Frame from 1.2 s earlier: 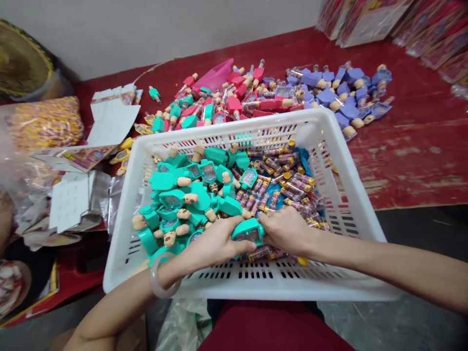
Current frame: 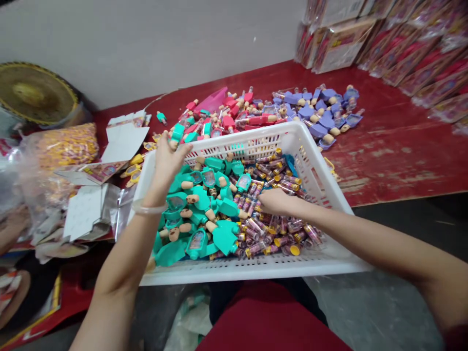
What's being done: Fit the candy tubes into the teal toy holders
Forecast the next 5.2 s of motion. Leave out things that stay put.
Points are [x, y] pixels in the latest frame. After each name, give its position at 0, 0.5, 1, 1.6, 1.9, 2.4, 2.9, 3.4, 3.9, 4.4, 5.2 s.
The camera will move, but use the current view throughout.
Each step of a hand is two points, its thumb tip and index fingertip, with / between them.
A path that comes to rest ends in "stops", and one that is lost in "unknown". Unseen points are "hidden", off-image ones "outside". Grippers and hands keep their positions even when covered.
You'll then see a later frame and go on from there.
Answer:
teal toy holder: [228, 207] [234, 193] [236, 206] [241, 217] [244, 223] [243, 215] [233, 194] hidden hidden hidden hidden
candy tube with yellow cap: hidden [252, 201] [254, 202] [256, 212] [257, 211] [257, 209] [250, 190] hidden hidden hidden hidden
teal toy holder: [225, 192] [225, 192] [225, 192] [225, 192] [225, 192] [225, 192] [228, 197] [231, 203] [235, 210] [241, 216] [248, 218]
candy tube with yellow cap: hidden hidden hidden hidden hidden hidden hidden hidden [256, 201] [256, 212] hidden
left hand: [193, 147]/[183, 136] [232, 194]/[229, 173] [236, 214]/[238, 206] [241, 213]/[239, 218] [245, 219]/[243, 227] [247, 225]/[244, 222] [230, 203]/[230, 191] [225, 192]/[235, 186] [235, 200]/[237, 203] [245, 222]/[242, 215] [250, 226]/[250, 212]
right hand: [264, 204]/[265, 204] [253, 206]/[251, 195] [253, 205]/[252, 203] [257, 208]/[257, 210] [261, 219]/[261, 218] [261, 210]/[259, 207] [259, 195]/[251, 183] [267, 213]/[265, 212] [254, 206]/[253, 201] [257, 212]/[257, 210] [263, 220]/[265, 218]

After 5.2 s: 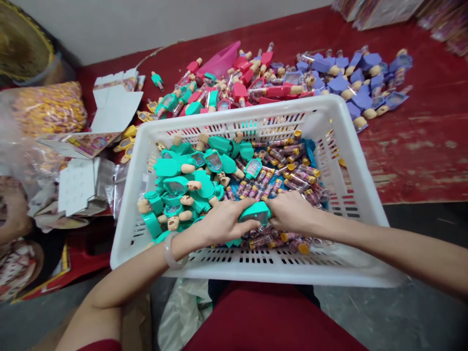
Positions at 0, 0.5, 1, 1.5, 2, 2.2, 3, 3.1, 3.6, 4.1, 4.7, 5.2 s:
teal toy holder: [255, 214] [249, 211] [249, 205] [185, 99] [156, 86] hidden hidden hidden hidden hidden hidden hidden
candy tube with yellow cap: hidden hidden [265, 203] [178, 65] [170, 77] hidden hidden hidden hidden hidden hidden hidden
teal toy holder: [233, 242] [233, 242] [233, 242] [233, 242] [239, 223] [239, 201] [241, 219] [244, 221] [243, 227] [246, 210] [243, 225] [249, 220]
candy tube with yellow cap: hidden hidden hidden hidden [261, 195] [261, 194] [262, 211] [263, 210] [264, 206] [266, 202] [267, 209] [268, 216]
left hand: [259, 225]/[259, 206] [254, 224]/[249, 218] [252, 219]/[250, 208] [205, 120]/[202, 116] [231, 236]/[239, 210] [237, 212]/[234, 191] [254, 225]/[247, 219] [255, 223]/[248, 223] [256, 227]/[246, 228] [255, 218]/[247, 209] [253, 228]/[249, 224] [248, 228]/[245, 212]
right hand: [271, 215]/[273, 212] [267, 208]/[266, 206] [268, 202]/[267, 199] [272, 206]/[274, 202] [262, 203]/[258, 192] [265, 201]/[258, 191] [264, 208]/[265, 207] [265, 208]/[267, 209] [269, 211]/[271, 215] [265, 204]/[265, 201] [266, 207]/[267, 209] [268, 222]/[272, 222]

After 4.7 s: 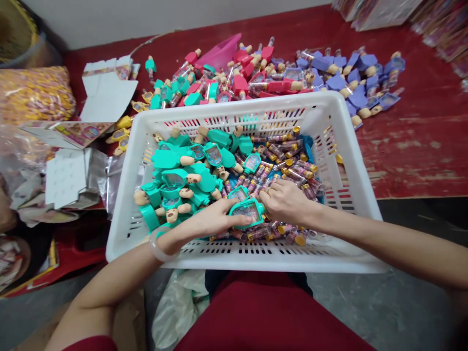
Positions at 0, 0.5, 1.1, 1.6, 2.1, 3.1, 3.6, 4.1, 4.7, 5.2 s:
teal toy holder: [246, 214] [252, 210] [182, 91] hidden hidden hidden hidden hidden hidden hidden
teal toy holder: [238, 195] [238, 195] [238, 195] [239, 194] [236, 189] [247, 215] [253, 210] [251, 203] hidden hidden
candy tube with yellow cap: hidden hidden hidden hidden [262, 178] [266, 212] [270, 209] [268, 200] hidden hidden
left hand: [255, 219]/[250, 216] [249, 220]/[245, 205] [204, 108]/[214, 122] [239, 202]/[233, 195] [240, 190]/[236, 184] [253, 215]/[249, 215] [251, 217]/[251, 203] [236, 206]/[248, 195] [212, 174]/[224, 164] [206, 153]/[205, 155]
right hand: [266, 200]/[266, 202] [267, 215]/[271, 215] [265, 198]/[253, 195] [265, 193]/[259, 182] [255, 184]/[259, 181] [266, 202]/[268, 207] [270, 217]/[274, 216] [266, 204]/[269, 201] [260, 211]/[268, 206] [252, 193]/[249, 183]

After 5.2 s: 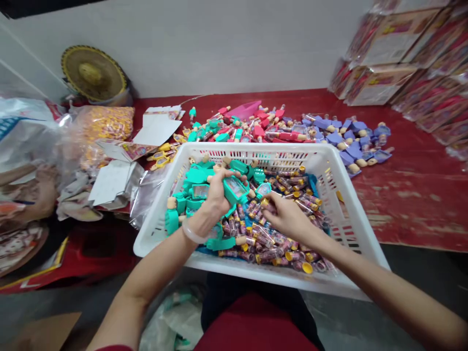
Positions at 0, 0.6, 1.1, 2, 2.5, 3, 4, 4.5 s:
teal toy holder: [235, 188] [253, 198] [255, 200] [260, 203] [259, 203] [244, 197] [250, 212] [256, 218]
candy tube with yellow cap: [268, 206] [267, 211] [265, 213] [274, 218] [270, 221] [262, 210] [270, 215] [275, 223]
left hand: [236, 173]/[235, 174] [247, 175]/[246, 183] unknown
right hand: [266, 210]/[263, 202] [263, 211]/[267, 211] [258, 215]/[269, 222] [260, 226]/[275, 231] [257, 231]/[264, 236] [255, 215]/[257, 218] [266, 219]/[265, 210] [266, 222]/[273, 234]

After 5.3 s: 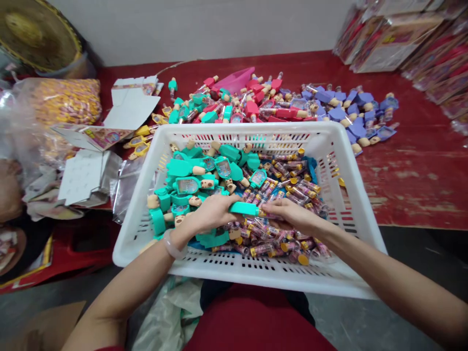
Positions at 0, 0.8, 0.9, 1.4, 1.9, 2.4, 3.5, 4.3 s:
teal toy holder: [244, 209] [253, 206] [261, 210] [261, 207] [272, 214] [271, 219] [265, 222] [257, 210]
candy tube with yellow cap: [268, 213] [275, 199] [286, 194] [293, 195] [300, 203] [292, 202] [292, 204] [280, 201]
left hand: [245, 219]/[244, 210] [259, 219]/[257, 211] [263, 229]/[263, 230] [267, 220]/[268, 198] [279, 239]/[269, 234] [275, 234]/[273, 241] [268, 235]/[269, 250] [261, 224]/[257, 218]
right hand: [262, 205]/[267, 214] [279, 188]/[276, 192] [294, 178]/[280, 180] [309, 151]/[293, 161] [306, 160]/[296, 170] [296, 161]/[291, 167] [316, 160]/[314, 178] [297, 164]/[293, 173]

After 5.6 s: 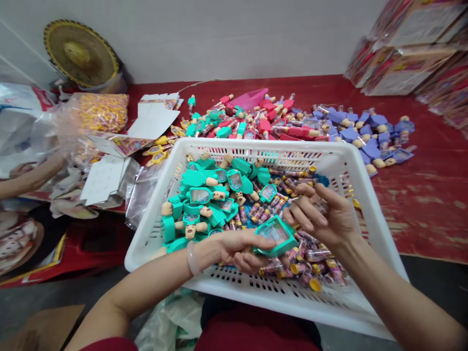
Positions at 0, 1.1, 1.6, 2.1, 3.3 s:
teal toy holder: [274, 236] [276, 235] [269, 226] [259, 215] [259, 220]
candy tube with yellow cap: [300, 224] [302, 223] [296, 212] [285, 210] [280, 222]
left hand: [279, 251]/[279, 268] [281, 246]/[278, 265] [278, 237]/[262, 244] [267, 231]/[249, 233] [257, 234]/[255, 226]
right hand: [308, 187]/[297, 192] [311, 183]/[301, 187] [296, 185]/[294, 190] [281, 212]/[277, 204] [285, 222]/[284, 223]

